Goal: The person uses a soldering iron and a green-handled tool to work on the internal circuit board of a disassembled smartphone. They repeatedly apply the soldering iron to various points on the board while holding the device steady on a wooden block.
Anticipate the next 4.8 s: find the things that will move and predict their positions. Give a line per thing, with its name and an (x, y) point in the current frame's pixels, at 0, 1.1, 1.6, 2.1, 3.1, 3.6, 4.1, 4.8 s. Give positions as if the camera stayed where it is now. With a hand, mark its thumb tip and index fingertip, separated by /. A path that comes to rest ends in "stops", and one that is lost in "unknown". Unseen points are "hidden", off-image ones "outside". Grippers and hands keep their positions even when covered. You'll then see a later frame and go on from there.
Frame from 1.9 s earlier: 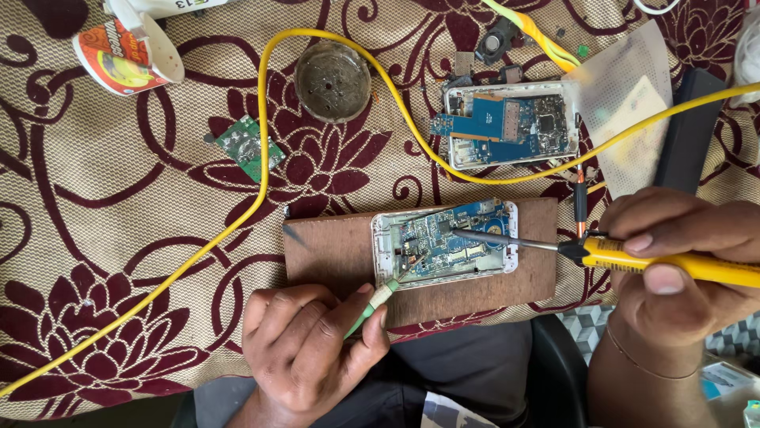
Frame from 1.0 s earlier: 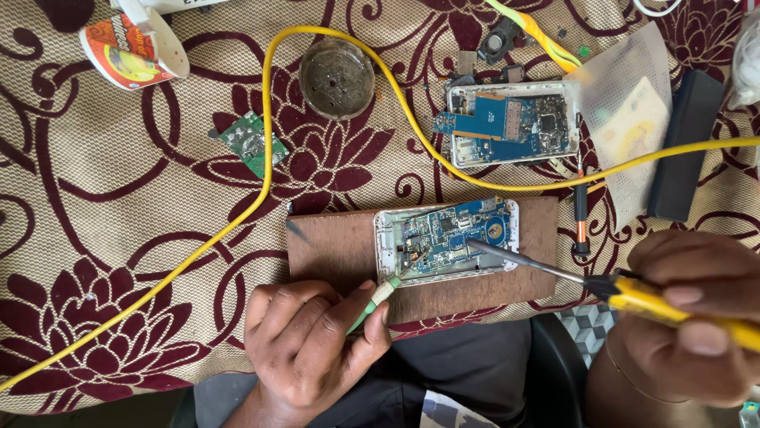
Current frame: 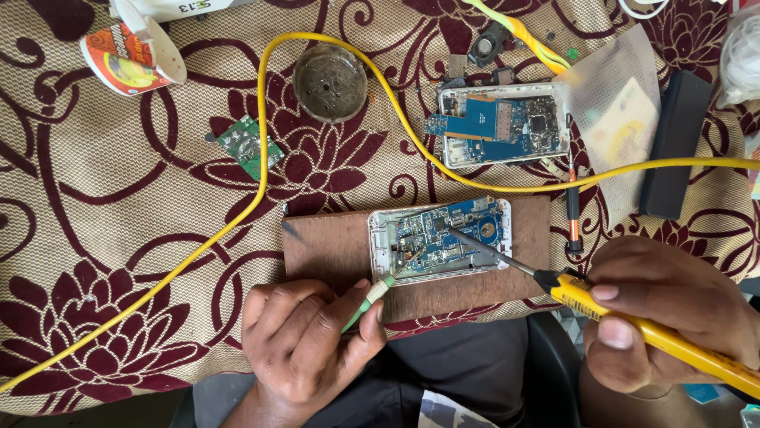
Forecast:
yellow soldering iron: (606, 310) (604, 307) (606, 306) (732, 254) (610, 256) (608, 262) (602, 254) (603, 236)
green-handled tool: (376, 291) (375, 289) (375, 289) (373, 287) (366, 311) stops
left hand: (372, 297)/(359, 284) (375, 297)/(359, 285) (374, 296)/(358, 285) (372, 295)/(357, 285) (374, 320)/(352, 319) (377, 324)/(353, 322) (379, 324)/(361, 315) (377, 321)/(362, 312)
right hand: (604, 311)/(608, 286) (605, 307)/(612, 281) (610, 301)/(618, 279) (758, 248)/(721, 240) (604, 241)/(598, 244) (605, 247)/(596, 252) (601, 241)/(593, 244) (606, 219)/(601, 227)

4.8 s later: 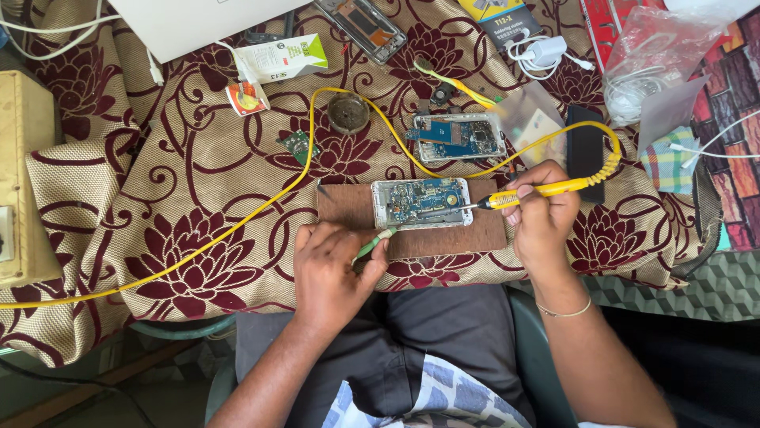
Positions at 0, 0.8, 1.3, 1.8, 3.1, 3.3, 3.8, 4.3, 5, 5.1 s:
yellow soldering iron: (525, 195) (526, 183) (527, 182) (525, 180) (523, 180) (524, 181) (522, 178) (528, 181) (523, 196) (520, 198)
green-handled tool: (378, 240) (379, 239) (380, 239) (378, 240) (402, 238) (393, 238) (394, 240) (388, 236) stops
left hand: (385, 245)/(375, 239) (386, 243)/(376, 239) (385, 244)/(375, 241) (385, 244)/(373, 242) (399, 253)/(391, 239) (395, 245)/(384, 239) (399, 247)/(385, 242) (392, 242)/(379, 241) stops

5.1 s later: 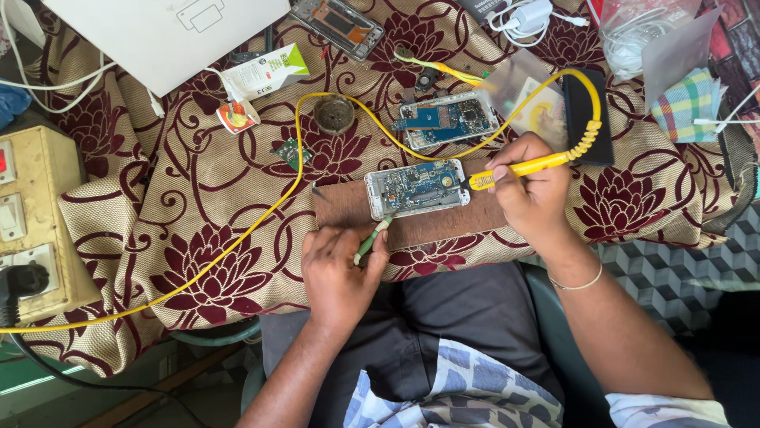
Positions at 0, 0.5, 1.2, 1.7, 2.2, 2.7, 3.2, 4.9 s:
yellow soldering iron: (509, 174) (508, 174) (508, 175) (509, 175) (506, 177) (503, 185) (495, 197) (497, 197)
right hand: (497, 165)/(500, 167) (496, 166)/(498, 169) (497, 166)/(498, 169) (496, 166)/(498, 171) (492, 171)/(496, 173) (489, 179)/(494, 179) (476, 196)/(485, 190) (479, 193)/(488, 190)

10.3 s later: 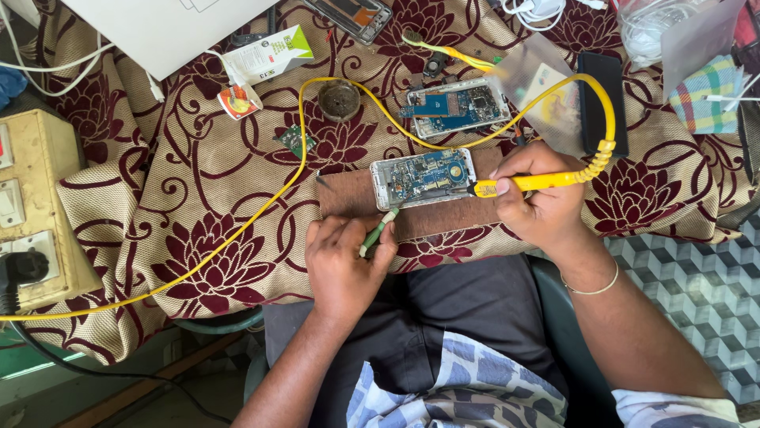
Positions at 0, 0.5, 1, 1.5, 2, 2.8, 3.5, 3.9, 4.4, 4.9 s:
yellow soldering iron: (515, 185) (515, 185) (516, 184) (514, 186) (514, 188) (488, 220) stops
right hand: (499, 180)/(504, 178) (499, 178)/(504, 176) (500, 177)/(506, 175) (498, 179)/(505, 178) (494, 181)/(504, 178) (461, 210)/(479, 206) stops

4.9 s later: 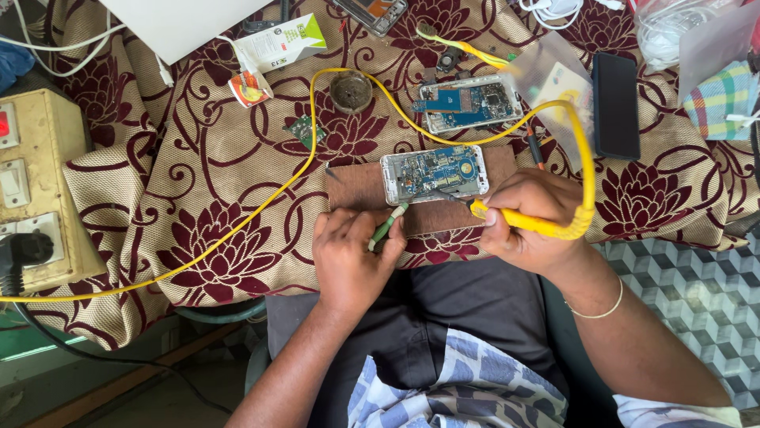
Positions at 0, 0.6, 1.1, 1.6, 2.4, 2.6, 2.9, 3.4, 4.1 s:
yellow soldering iron: (507, 218) (506, 215) (513, 206) stops
right hand: (482, 204)/(499, 203) (481, 203)/(499, 201) (489, 196)/(504, 192) stops

